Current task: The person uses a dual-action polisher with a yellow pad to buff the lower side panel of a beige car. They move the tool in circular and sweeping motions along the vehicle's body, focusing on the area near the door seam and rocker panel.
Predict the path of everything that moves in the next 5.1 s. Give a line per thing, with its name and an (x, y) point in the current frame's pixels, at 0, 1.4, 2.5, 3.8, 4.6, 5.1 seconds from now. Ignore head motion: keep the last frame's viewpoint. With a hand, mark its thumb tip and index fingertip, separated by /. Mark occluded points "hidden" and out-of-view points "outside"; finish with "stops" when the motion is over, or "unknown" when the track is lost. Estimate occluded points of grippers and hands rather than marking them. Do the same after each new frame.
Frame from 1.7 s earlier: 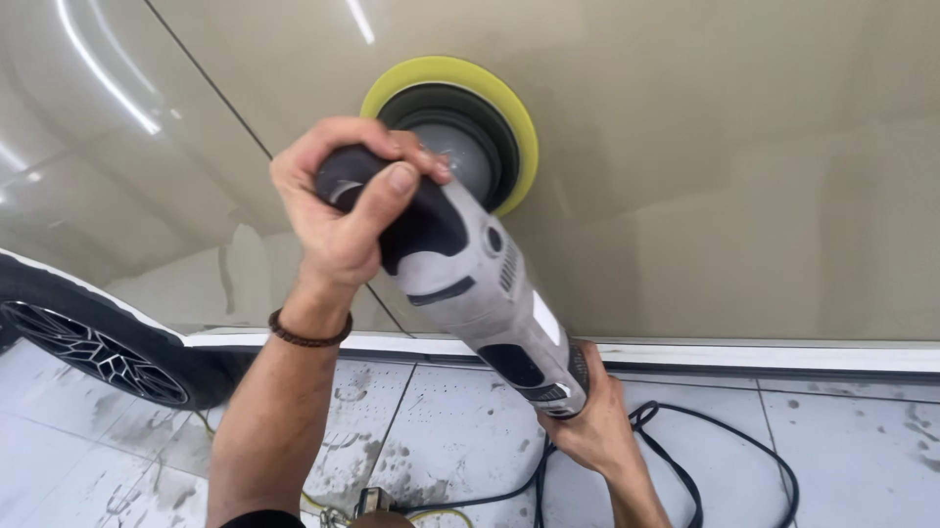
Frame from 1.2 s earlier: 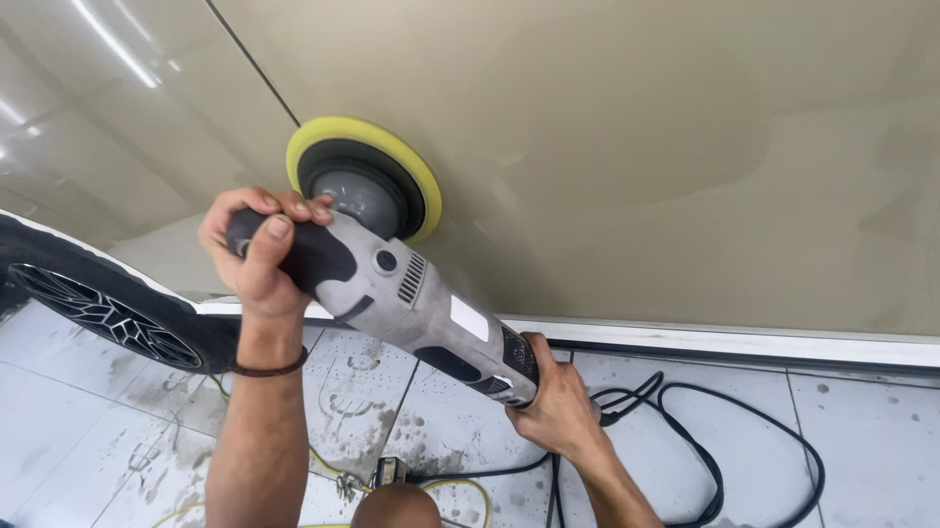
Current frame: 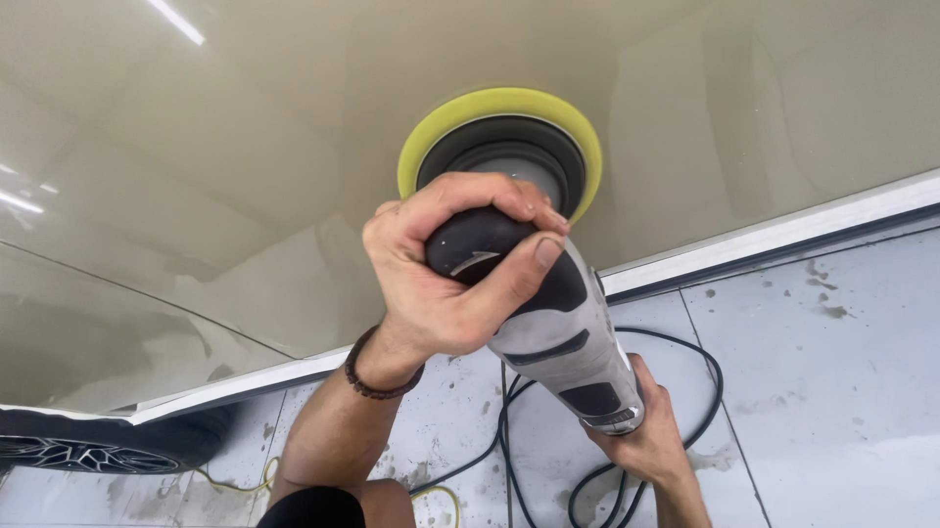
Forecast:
gray polisher with yellow pad: (526, 271) (455, 294) (396, 341) (245, 381) (412, 347) (265, 370)
left hand: (549, 235)/(528, 220) (422, 284)/(406, 267) (313, 348)/(300, 338) (106, 402)/(109, 391) (326, 353)/(310, 342) (111, 396)/(111, 380)
right hand: (588, 419)/(605, 383) (540, 425)/(551, 373) (500, 452)/(520, 399) (402, 449)/(403, 397) (504, 464)/(530, 407) (430, 450)/(441, 392)

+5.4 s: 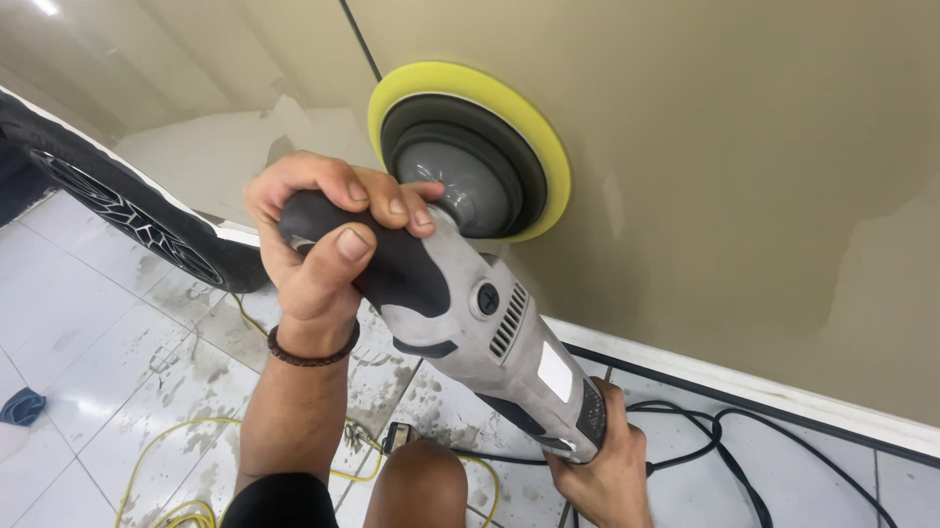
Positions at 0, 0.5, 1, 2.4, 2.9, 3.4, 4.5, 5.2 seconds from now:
gray polisher with yellow pad: (458, 271) (520, 283) (576, 287) (482, 283) (834, 400) (751, 403) (462, 348) (549, 378)
left hand: (361, 232)/(356, 207) (477, 252)/(465, 217) (584, 273)/(568, 227) (425, 241)/(415, 219) outside outside (427, 333)/(413, 317) (558, 367)/(545, 346)
right hand: (549, 443)/(587, 383) (580, 457)/(626, 399) (605, 464)/(655, 411) (571, 442)/(592, 382) outside/(761, 511) outside/(728, 487) (548, 474)/(561, 422) (601, 518)/(618, 468)

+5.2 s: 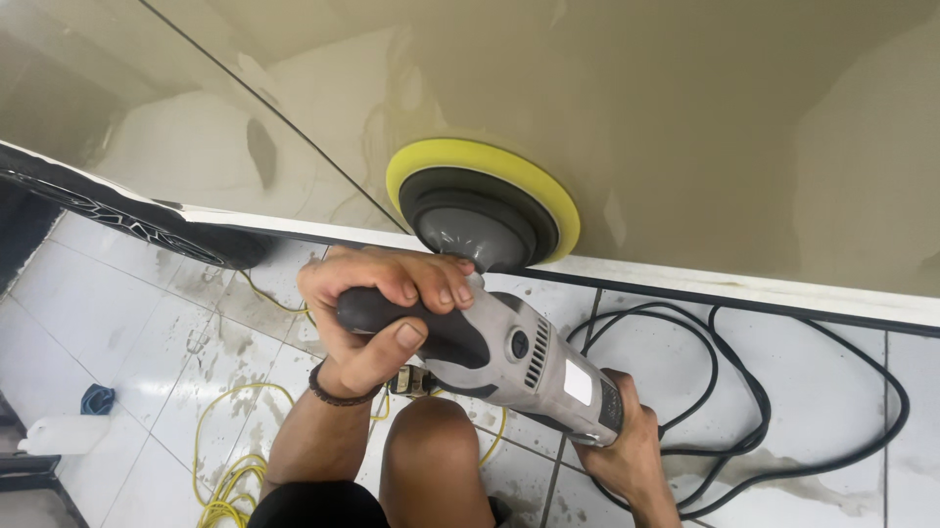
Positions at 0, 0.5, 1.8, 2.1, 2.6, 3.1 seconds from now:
gray polisher with yellow pad: (485, 315) (398, 297) (376, 223) (404, 221) (322, 242) (450, 283)
left hand: (411, 325)/(407, 302) (284, 300)/(278, 280) (158, 249)/(162, 209) (176, 238)/(190, 205) (155, 245)/(156, 223) (326, 295)/(326, 279)
right hand: (580, 430)/(595, 380) (542, 412)/(555, 358) (520, 370)/(547, 312) (535, 361)/(559, 314) (494, 353)/(507, 303) (550, 401)/(572, 360)

